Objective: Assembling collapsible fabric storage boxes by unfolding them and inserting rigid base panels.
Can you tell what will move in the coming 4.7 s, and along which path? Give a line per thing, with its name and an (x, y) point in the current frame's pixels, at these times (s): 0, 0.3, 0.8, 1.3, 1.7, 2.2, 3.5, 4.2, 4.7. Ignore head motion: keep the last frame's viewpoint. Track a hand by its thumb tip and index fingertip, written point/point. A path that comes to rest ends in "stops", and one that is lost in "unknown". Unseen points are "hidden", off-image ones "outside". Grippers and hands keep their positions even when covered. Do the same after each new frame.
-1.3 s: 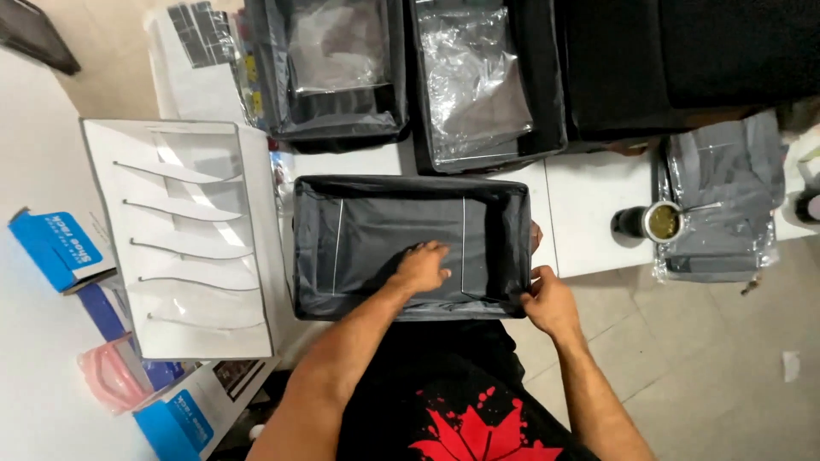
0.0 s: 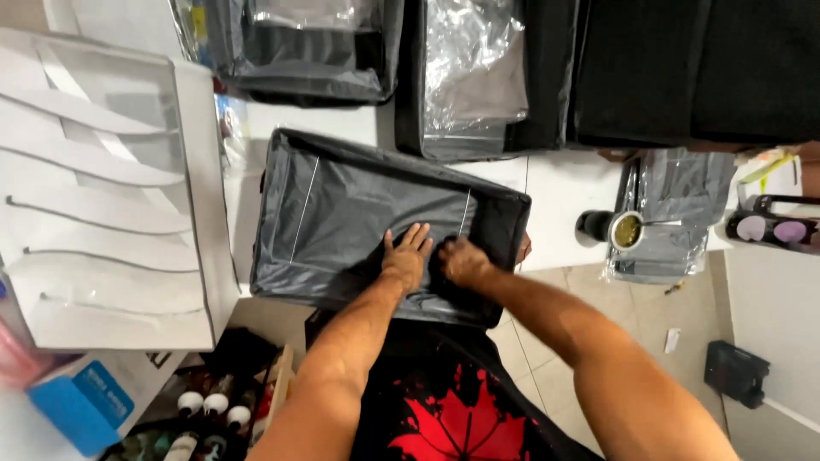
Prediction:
dark gray fabric storage box: (388, 228) (389, 225) (388, 226) (393, 219) (390, 217) (392, 218) (413, 235) (496, 243) outside
left hand: (410, 264)/(430, 238) (409, 266)/(430, 239) (408, 268)/(427, 239) (407, 266)/(429, 237) (406, 266)/(425, 239) (408, 271)/(426, 237) (284, 199)/(284, 195) (319, 33)/(307, 11) outside
right hand: (446, 259)/(442, 259) (450, 261)/(451, 261) (455, 215)/(460, 203) (471, 231)/(470, 232) (462, 230)/(463, 220) (472, 215)/(473, 202) (513, 261)/(528, 252) (622, 324)/(626, 316) (582, 212)/(600, 192)

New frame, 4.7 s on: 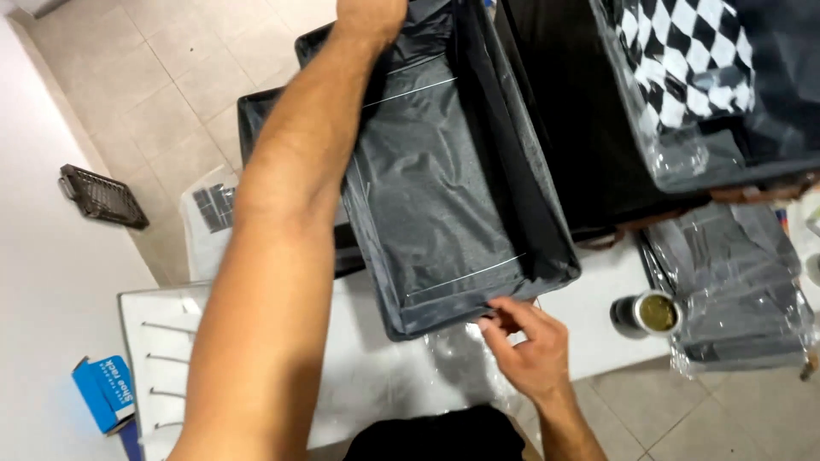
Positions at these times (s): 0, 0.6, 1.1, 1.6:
dark gray fabric storage box: (451, 166) (452, 136) (439, 168) (439, 168)
clear plastic bag: (442, 365) (442, 365) (442, 365) (421, 348)
left hand: (388, 56)/(385, 35) (402, 48)/(397, 20) (346, 333)/(328, 314) (358, 383)/(352, 369)
right hand: (480, 322)/(489, 303) (483, 255)/(486, 242) (519, 267)/(539, 245) (479, 371)/(493, 354)

